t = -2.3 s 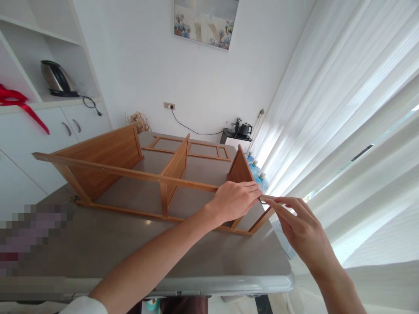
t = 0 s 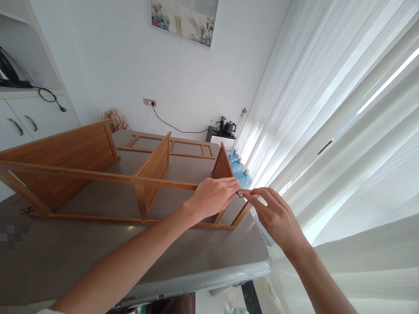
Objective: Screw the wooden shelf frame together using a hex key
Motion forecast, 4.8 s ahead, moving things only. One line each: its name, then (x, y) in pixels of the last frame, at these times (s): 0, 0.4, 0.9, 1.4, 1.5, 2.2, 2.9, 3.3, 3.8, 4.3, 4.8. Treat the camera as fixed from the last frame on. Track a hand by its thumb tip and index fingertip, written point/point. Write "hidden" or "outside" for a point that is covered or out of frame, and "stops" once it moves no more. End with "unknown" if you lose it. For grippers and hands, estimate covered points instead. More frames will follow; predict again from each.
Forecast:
right hand: (260, 202)/(243, 195) (252, 206)/(243, 196) (255, 206)/(244, 196) (260, 205)/(243, 196) (260, 205)/(243, 196) (259, 202)/(242, 195) (253, 209)/(245, 200) (259, 205)/(244, 196) (259, 203)/(243, 196) (251, 207)/(243, 199) (259, 204)/(243, 195)

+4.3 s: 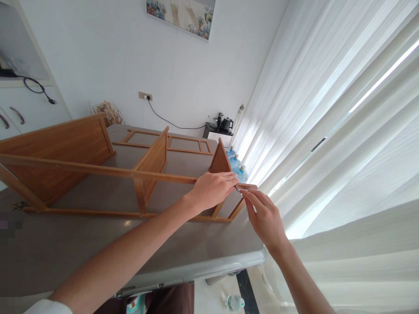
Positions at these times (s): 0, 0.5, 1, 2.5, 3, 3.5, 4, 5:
right hand: (248, 199)/(240, 192) (256, 197)/(241, 188) (256, 194)/(241, 188) (258, 194)/(240, 188) (258, 195)/(240, 188) (257, 193)/(242, 190) (254, 196)/(239, 189) (257, 199)/(242, 191)

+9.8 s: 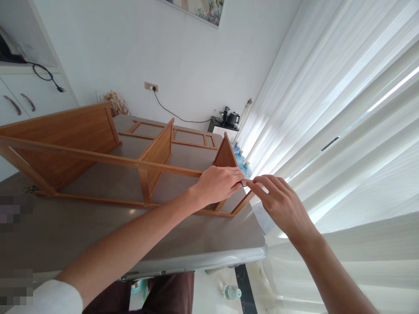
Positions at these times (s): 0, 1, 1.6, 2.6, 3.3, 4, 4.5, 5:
right hand: (267, 189)/(250, 188) (268, 191)/(247, 185) (265, 187)/(247, 186) (257, 192)/(245, 185) (260, 194)/(246, 186) (265, 188)/(247, 186) (264, 187)/(249, 189) (255, 190)/(245, 183)

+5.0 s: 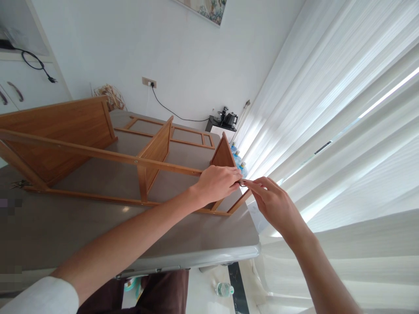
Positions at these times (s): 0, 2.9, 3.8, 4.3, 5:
small black hex key: (242, 184) (196, 210) (220, 214) (219, 215) (223, 208)
left hand: (239, 183)/(241, 179) outside/(2, 210) (211, 218)/(216, 219) (213, 219)/(214, 222) (208, 210)/(211, 210)
right hand: (253, 190)/(242, 183) (197, 215)/(196, 210) (224, 214)/(223, 212) (218, 216)/(220, 217) (223, 210)/(227, 212)

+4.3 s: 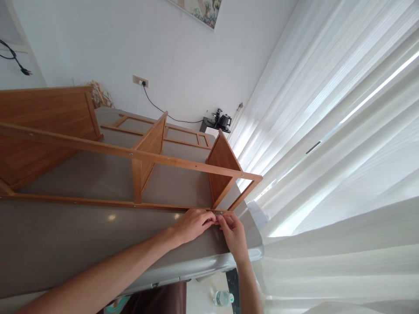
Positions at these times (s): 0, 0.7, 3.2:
small metal screw: (215, 219) (211, 210) hidden
left hand: (213, 221)/(214, 224) (209, 211)/(211, 211) (207, 204)/(212, 209)
right hand: (220, 218)/(221, 219) (225, 210)/(228, 212) (219, 216)/(221, 219)

